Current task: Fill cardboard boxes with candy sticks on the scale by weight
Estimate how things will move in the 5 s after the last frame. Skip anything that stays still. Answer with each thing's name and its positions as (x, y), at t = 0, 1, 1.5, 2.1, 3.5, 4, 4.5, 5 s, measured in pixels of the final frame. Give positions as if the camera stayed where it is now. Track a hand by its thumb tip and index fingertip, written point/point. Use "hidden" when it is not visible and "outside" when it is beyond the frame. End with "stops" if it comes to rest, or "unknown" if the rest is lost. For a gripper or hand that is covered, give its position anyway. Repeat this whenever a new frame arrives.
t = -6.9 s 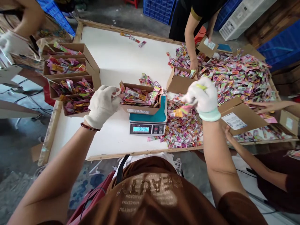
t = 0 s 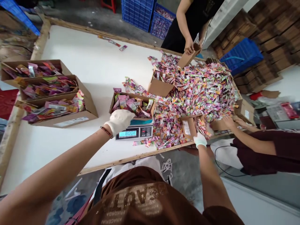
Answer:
cardboard box of candy sticks: (133, 106) (59, 112) (54, 104) stops
cardboard box of candy sticks: (193, 129) (133, 103) (131, 105) (131, 105) (131, 105) (131, 105) (133, 102) (82, 122)
left hand: (130, 118)/(132, 119) (56, 118)/(58, 119) (74, 126)/(69, 120) (88, 141)/(89, 136) (94, 125)/(95, 120) (112, 103)/(113, 98) (130, 106)/(130, 102) (78, 132)/(83, 131)
right hand: (196, 137)/(196, 135) (145, 115)/(145, 113) (136, 97)/(135, 94) (142, 99)/(139, 98) (162, 102)/(166, 103) (129, 89)/(129, 84) (159, 101)/(159, 100) (164, 91)/(165, 90)

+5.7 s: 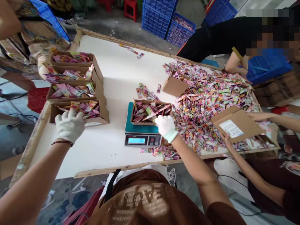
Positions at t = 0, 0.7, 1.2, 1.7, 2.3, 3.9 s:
cardboard box of candy sticks: (80, 112) (78, 86) stops
cardboard box of candy sticks: (175, 84) (175, 84) (175, 84) (175, 84) (175, 84) (149, 114)
left hand: (93, 117)/(86, 118) (111, 148)/(110, 141) (108, 153)/(108, 147) (136, 118)/(139, 108) (139, 108)/(143, 101) unknown
right hand: (158, 122)/(158, 123) (153, 109)/(159, 105) (151, 114)/(152, 116) (164, 105)/(161, 105) (157, 104)/(156, 102) (153, 124)/(152, 124)

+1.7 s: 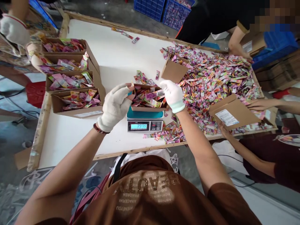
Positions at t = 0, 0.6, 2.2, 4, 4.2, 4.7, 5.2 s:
cardboard box of candy sticks: (149, 99) (149, 99) hidden (85, 94) stops
cardboard box of candy sticks: (174, 69) (174, 69) (148, 97) (153, 99) stops
left hand: (135, 96)/(138, 87) (138, 86)/(141, 80) unknown
right hand: (162, 84)/(159, 85) (155, 84)/(155, 83) (153, 107)/(152, 107) (178, 99)/(175, 98) (163, 77)/(158, 70) unknown

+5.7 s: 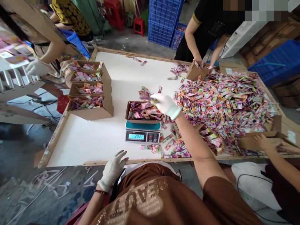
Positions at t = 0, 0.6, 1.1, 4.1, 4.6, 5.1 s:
cardboard box of candy sticks: (144, 112) (144, 112) (144, 113) (86, 115) stops
cardboard box of candy sticks: (204, 137) (204, 137) (201, 138) (143, 111) stops
handful of candy sticks: hidden hidden hidden hidden (145, 107) (190, 116)
left hand: (127, 157)/(127, 152) (137, 114)/(140, 110) (150, 123)/(154, 114) unknown
right hand: (154, 101)/(150, 101) (181, 137)/(180, 135) (197, 137)/(197, 132) (171, 120)/(173, 113) (133, 106)/(140, 106) (193, 115)/(194, 113)

